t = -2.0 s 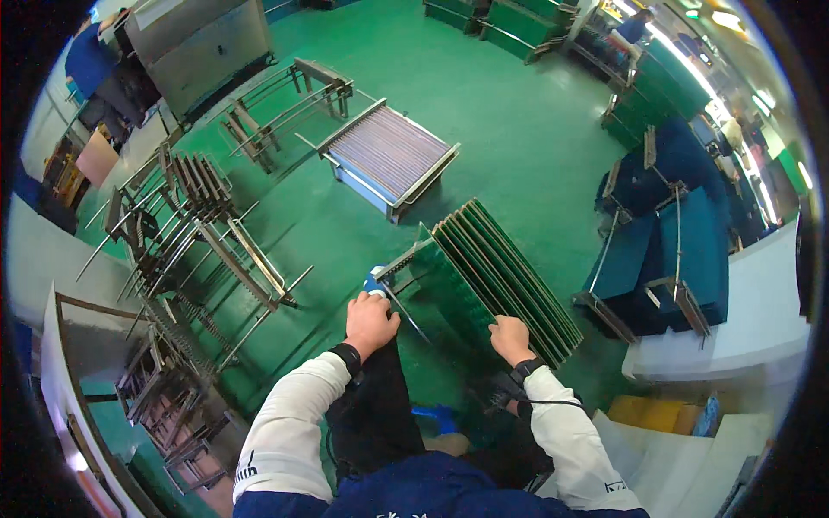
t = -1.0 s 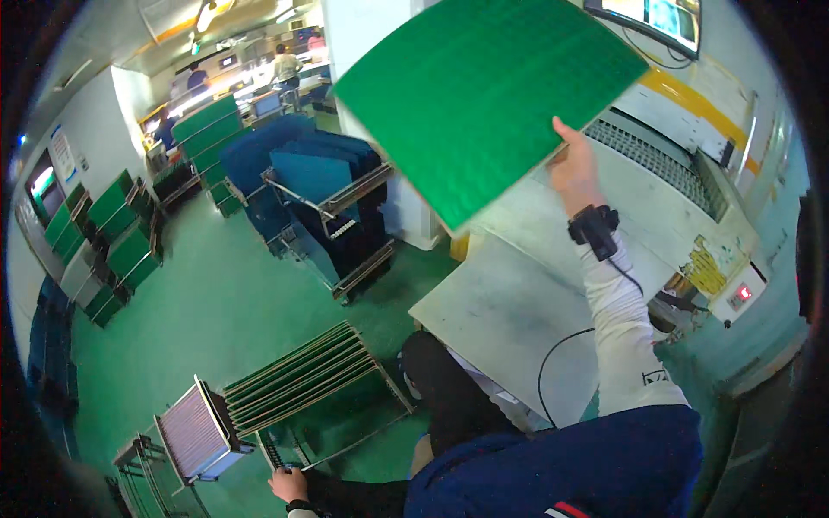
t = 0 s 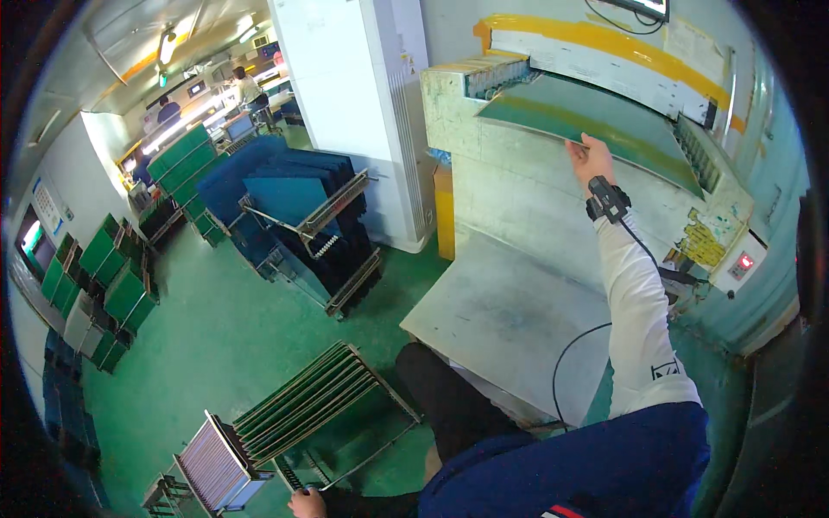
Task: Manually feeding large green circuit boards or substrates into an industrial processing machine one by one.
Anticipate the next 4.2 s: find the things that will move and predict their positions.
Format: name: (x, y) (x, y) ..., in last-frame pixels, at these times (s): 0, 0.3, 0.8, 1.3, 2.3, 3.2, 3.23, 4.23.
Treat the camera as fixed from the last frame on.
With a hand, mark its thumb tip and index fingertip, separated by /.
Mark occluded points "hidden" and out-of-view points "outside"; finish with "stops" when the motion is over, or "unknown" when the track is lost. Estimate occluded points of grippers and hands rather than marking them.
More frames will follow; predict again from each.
left hand: (313, 486)/(305, 493) (314, 486)/(302, 493) (309, 485)/(304, 495) (311, 486)/(304, 495) (312, 487)/(304, 493) (311, 494)/(305, 501) (311, 496)/(305, 501) (317, 504)/(313, 507)
right hand: (584, 134)/(584, 135) (586, 131)/(584, 133) (585, 131)/(580, 132) (587, 130)/(582, 129) (588, 129)/(583, 130) (584, 127)/(579, 127) (584, 127)/(579, 126) (368, 341)/(369, 346)

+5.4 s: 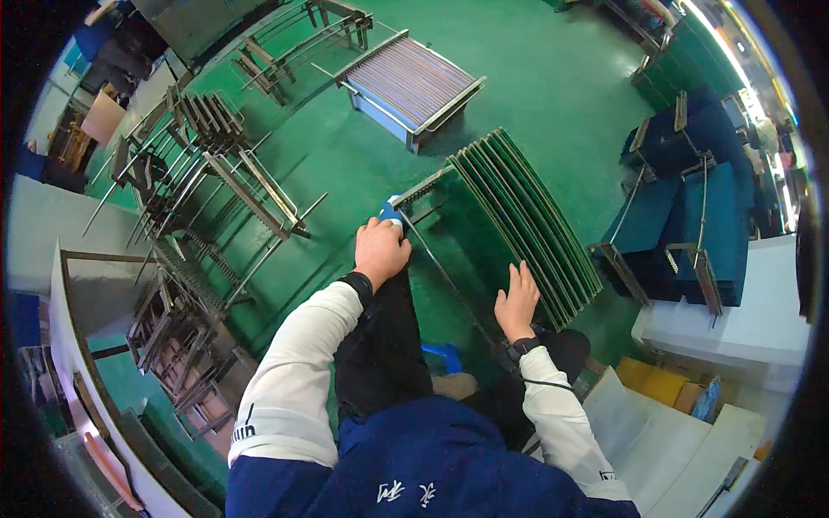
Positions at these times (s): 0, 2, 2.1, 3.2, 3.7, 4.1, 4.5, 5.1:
large green circuit board: (492, 253) (482, 232) (482, 230) (716, 358) outside outside stops
left hand: (405, 241)/(396, 240) (412, 240)/(403, 239) (412, 240)/(404, 239) (421, 237)/(412, 229) (435, 237)/(422, 224) stops
right hand: (502, 292)/(514, 267) (501, 268)/(506, 266) (506, 265)/(510, 263) (692, 427)/(699, 413) outside outside outside outside

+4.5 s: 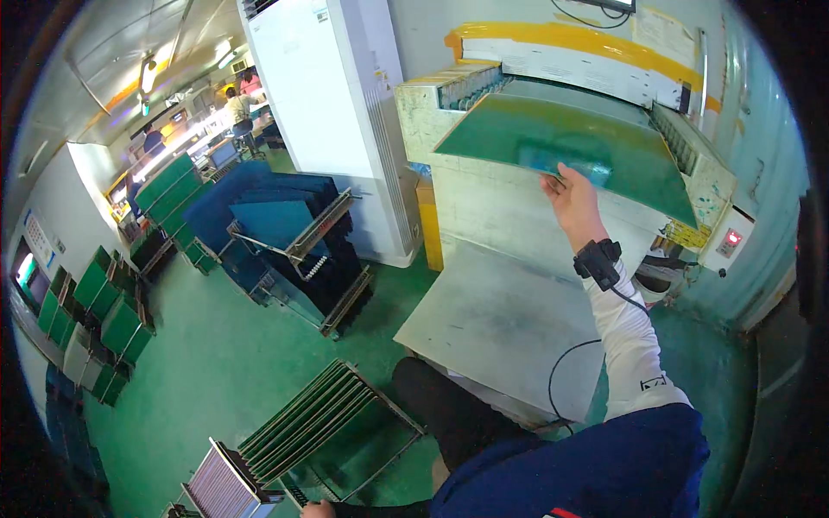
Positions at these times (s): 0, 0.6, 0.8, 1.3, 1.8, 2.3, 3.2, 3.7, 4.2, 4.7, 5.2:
large green circuit board: (566, 140) (566, 139) (565, 138) (566, 137) (566, 135) (565, 135) (565, 132) (565, 132) (576, 125) stops
right hand: (560, 165)/(558, 166) (558, 162)/(556, 164) (557, 160)/(554, 163) (556, 157)/(552, 161) (555, 156)/(552, 160) (553, 155)/(550, 159) (552, 154)/(551, 157) (553, 152)/(551, 155) (567, 140)/(565, 143) (566, 138)/(563, 139) (565, 134)/(557, 139)

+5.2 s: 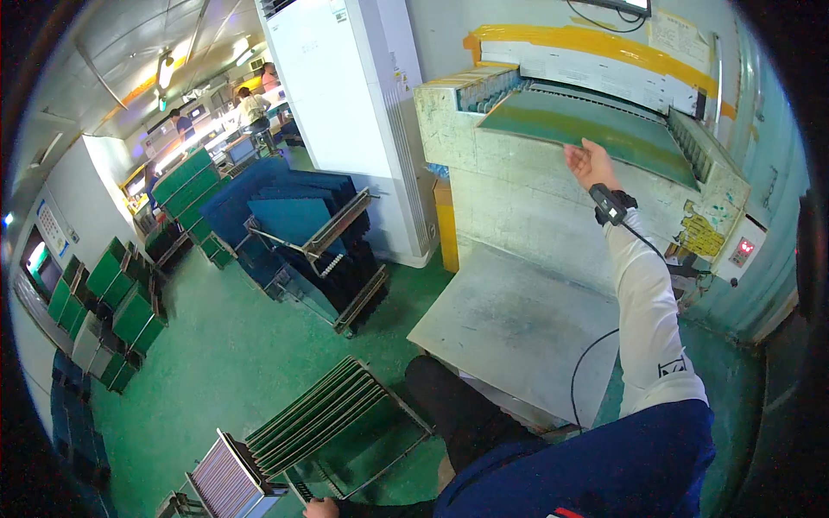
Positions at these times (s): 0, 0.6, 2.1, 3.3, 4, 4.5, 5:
large green circuit board: (592, 128) (591, 98) stops
large green circuit board: hidden hidden (343, 442) (343, 442) (342, 451) (330, 449) (302, 443)
left hand: (328, 498)/(319, 503) (328, 499)/(323, 502) (325, 516)/outside outside outside (324, 517)/outside (325, 514)/(327, 517)
right hand: (582, 138)/(573, 143) (549, 159)/(538, 169) (372, 438)/(356, 423) (364, 437)/(358, 428) (354, 433)/(355, 430) (343, 429)/(343, 423) (318, 408)/(315, 398)

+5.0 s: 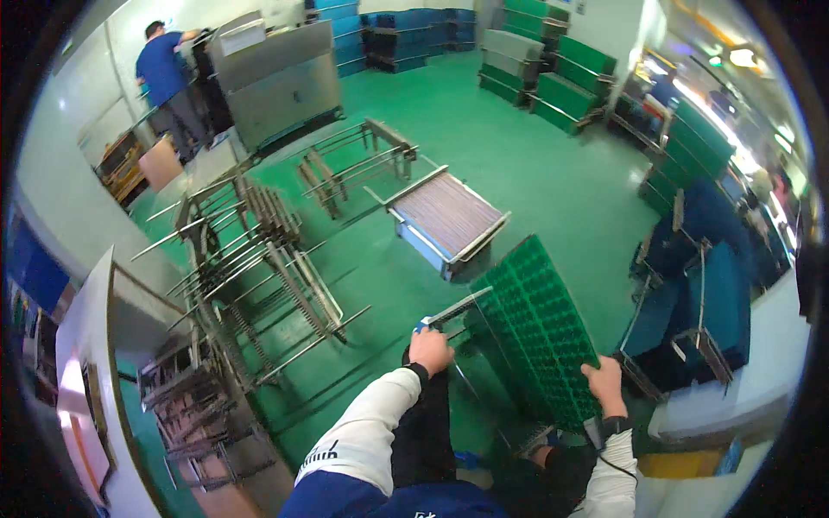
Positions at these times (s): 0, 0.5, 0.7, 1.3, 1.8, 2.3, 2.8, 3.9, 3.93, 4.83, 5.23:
large green circuit board: (538, 337) (764, 354) hidden hidden hidden hidden hidden hidden hidden hidden hidden
left hand: (449, 347)/(442, 344) (456, 345)/(449, 338) (461, 347)/(453, 338) stops
right hand: (584, 368)/(592, 363) (743, 436)/(748, 425) unknown

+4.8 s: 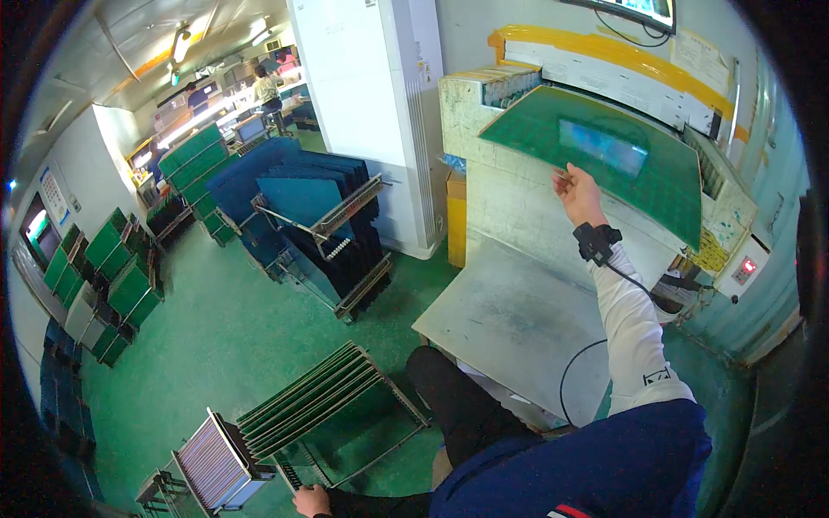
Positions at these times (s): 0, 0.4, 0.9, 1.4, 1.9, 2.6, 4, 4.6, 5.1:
large green circuit board: (600, 146) (601, 146) (600, 145) (600, 147) (601, 147) (608, 132) (604, 130) (600, 129) hidden
right hand: (570, 164)/(567, 167) (569, 164)/(566, 167) (568, 165)/(565, 169) (568, 166)/(564, 169) (566, 168)/(563, 172) (591, 136)/(585, 138) (591, 133)/(582, 135) (529, 185)/(525, 192) (412, 321)/(410, 326)

